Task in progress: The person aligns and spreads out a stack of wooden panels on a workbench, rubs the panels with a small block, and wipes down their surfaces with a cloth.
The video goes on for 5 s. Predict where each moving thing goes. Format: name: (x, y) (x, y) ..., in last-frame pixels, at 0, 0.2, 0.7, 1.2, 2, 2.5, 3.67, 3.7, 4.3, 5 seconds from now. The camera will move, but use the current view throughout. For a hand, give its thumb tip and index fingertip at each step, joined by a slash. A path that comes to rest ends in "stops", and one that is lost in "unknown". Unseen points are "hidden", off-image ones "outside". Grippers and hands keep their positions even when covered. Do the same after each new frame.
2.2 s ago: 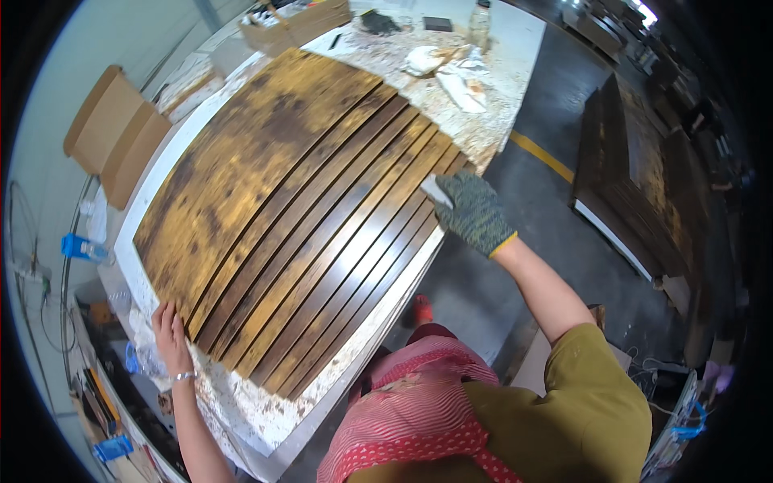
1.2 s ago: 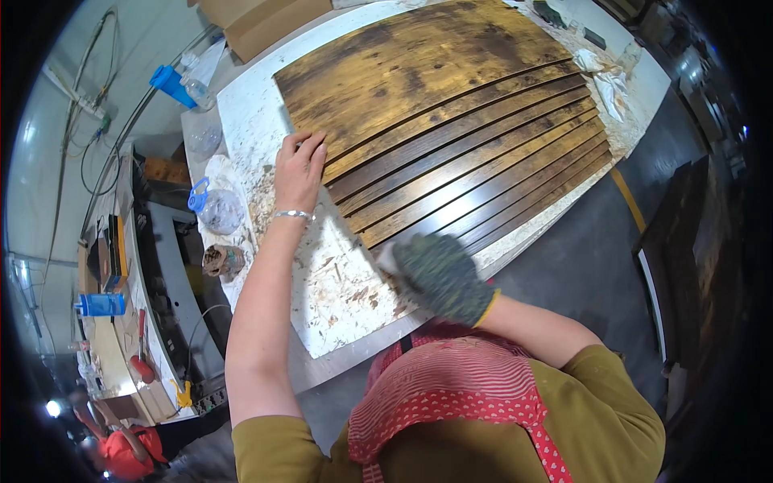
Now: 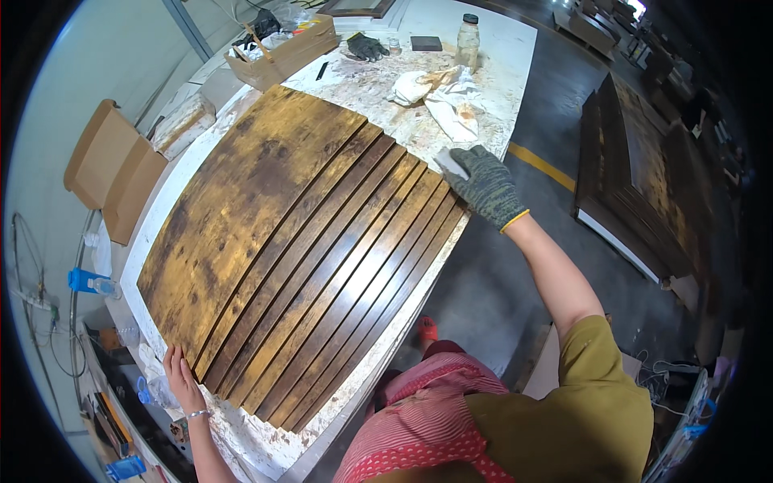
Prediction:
small grey sanding block: (449, 162) (415, 191) (407, 210) (331, 309) (238, 403) (380, 215) (367, 206) (358, 218) (225, 419) (260, 314)
left hand: (180, 361)/(178, 348) (181, 361)/(177, 349) (181, 361)/(179, 348) (186, 354)/(183, 339) (195, 344)/(190, 331) (185, 361)/(184, 347) stops
right hand: (454, 173)/(458, 151) (418, 208)/(419, 184) (414, 222)/(413, 197) (341, 326)/(340, 294) (249, 417)/(244, 399) (394, 232)/(388, 201) (376, 217)/(380, 188) (365, 235)/(368, 204) (239, 430)/(228, 413) (279, 329)/(265, 301)

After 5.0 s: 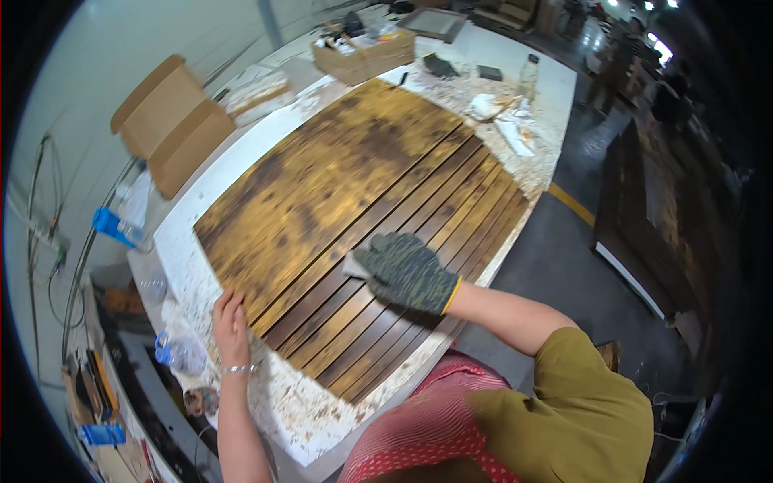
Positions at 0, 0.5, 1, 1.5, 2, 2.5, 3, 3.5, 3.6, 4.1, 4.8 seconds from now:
small grey sanding block: (356, 264) (502, 129) (479, 134) (403, 197) (247, 336) (268, 299) (361, 208) (467, 115) (460, 122) (387, 225) hidden
left hand: (237, 309)/(240, 297) (231, 316)/(234, 303) (232, 314)/(235, 300) (236, 311)/(240, 294) (232, 315)/(239, 291) (229, 309)/(222, 282) (235, 275)/(211, 261) (227, 287)/(204, 269) (227, 287)/(205, 268) (232, 281)/(213, 265) (273, 273)/(268, 265)
right hand: (374, 281)/(365, 252) (504, 136)/(509, 122) (477, 147)/(481, 129) (411, 214)/(416, 186) (260, 357)/(256, 326) (288, 316)/(276, 295) (379, 225)/(374, 202) (473, 125)/(474, 111) (472, 130)/(471, 114) (412, 228)/(398, 221) (285, 409)/(281, 405)

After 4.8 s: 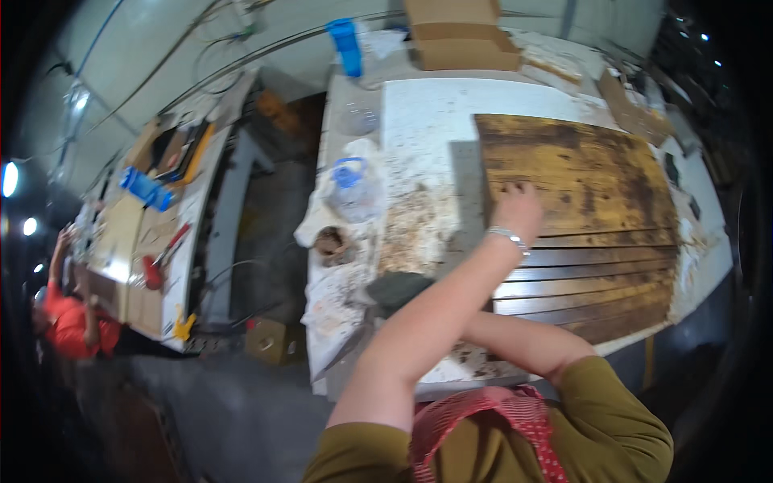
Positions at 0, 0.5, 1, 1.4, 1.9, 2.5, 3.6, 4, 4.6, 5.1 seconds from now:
stained white cloth: (687, 225) (687, 225) (681, 242) (672, 239) (515, 215) (645, 235) (550, 242) (506, 245) (610, 243) (675, 264)
left hand: (517, 208)/(515, 199) (512, 193)/(519, 183) (454, 188)/(429, 164) (471, 186)/(433, 170) (483, 183)/(468, 173) (480, 183)/(444, 171) (482, 184)/(446, 168) (483, 181)/(452, 166) (457, 183)/(430, 167) (456, 184)/(427, 170)
right hand: (402, 320)/(393, 313) (502, 345)/(493, 319) (682, 251)/(697, 247) (684, 241)/(687, 235) (522, 254)/(509, 230) (666, 243)/(666, 225) (554, 281)/(551, 254) (507, 292)/(501, 261) (626, 284)/(625, 265) (663, 278)/(667, 263)

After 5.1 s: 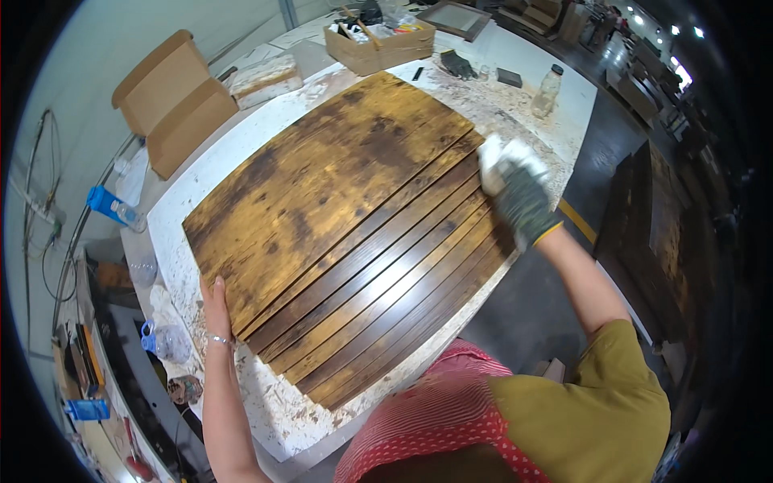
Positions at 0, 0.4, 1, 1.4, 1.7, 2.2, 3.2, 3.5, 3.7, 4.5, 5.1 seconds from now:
stained white cloth: (507, 165) (302, 277) (504, 140) (513, 159) (474, 195) (347, 294) (385, 277) (548, 186) (491, 193) (517, 201) (339, 338)
right hand: (499, 193)/(496, 173) (328, 334)/(308, 309) (496, 151)/(494, 138) (512, 159)/(507, 146) (461, 236)/(453, 207) (349, 351)/(332, 336) (410, 301)/(392, 291) (542, 188)/(543, 177) (483, 230)/(472, 212) (495, 235)/(491, 218) (346, 394)/(341, 387)

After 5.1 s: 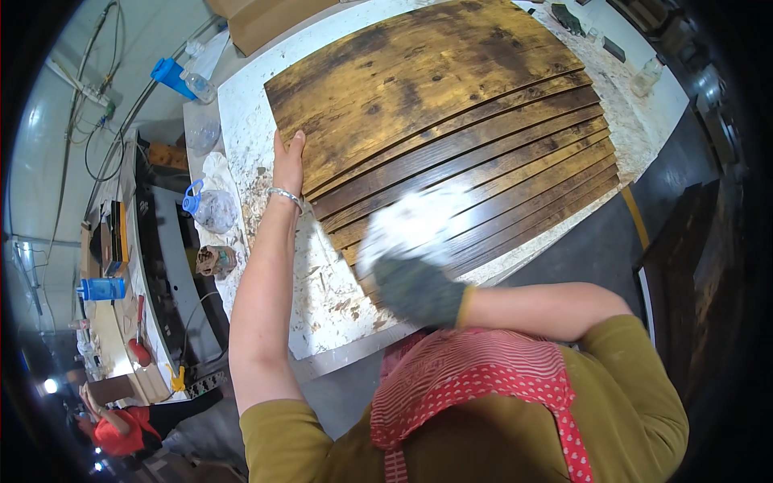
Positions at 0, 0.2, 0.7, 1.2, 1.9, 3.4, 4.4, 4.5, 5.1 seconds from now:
stained white cloth: (411, 229) (337, 307) (450, 214) (628, 153) (478, 218) (629, 146) (530, 217) (544, 206) (348, 317)
left hand: (301, 131)/(275, 130) (298, 133)/(275, 133) (283, 144)/(271, 141) unknown
right hand: (399, 293)/(396, 284) (370, 319)/(355, 310) (447, 253)/(439, 239) (619, 179)/(619, 164) (462, 282)/(454, 260) (616, 185)/(616, 170) (549, 247)/(538, 234) (568, 235)/(564, 218) (383, 346)/(374, 342)

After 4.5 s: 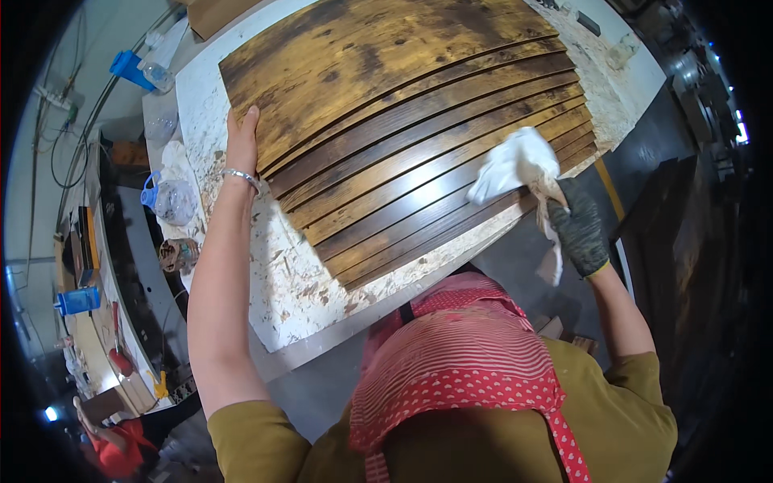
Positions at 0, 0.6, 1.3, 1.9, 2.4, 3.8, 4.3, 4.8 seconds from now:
stained white cloth: (522, 171) (316, 302) (412, 270) (578, 157) (611, 139) (593, 60) stops
stack of wooden panels: (413, 121) (413, 121) (413, 121) (413, 121) (413, 121) (407, 137) (426, 170) (431, 157)
left hand: (254, 105)/(231, 109) (250, 111)/(233, 111) (239, 119)/(233, 117) (220, 132)/(222, 128) (216, 134)/(219, 133) (294, 24)/(268, 55) (345, 64)/(312, 112) (339, 64)/(316, 98)
right hand: (548, 204)/(542, 187) (357, 332)/(346, 328) (444, 262)/(437, 252) (573, 181)/(570, 168) (591, 165)/(589, 152) outside (473, 27)/(488, 43) (568, 75)/(553, 79)

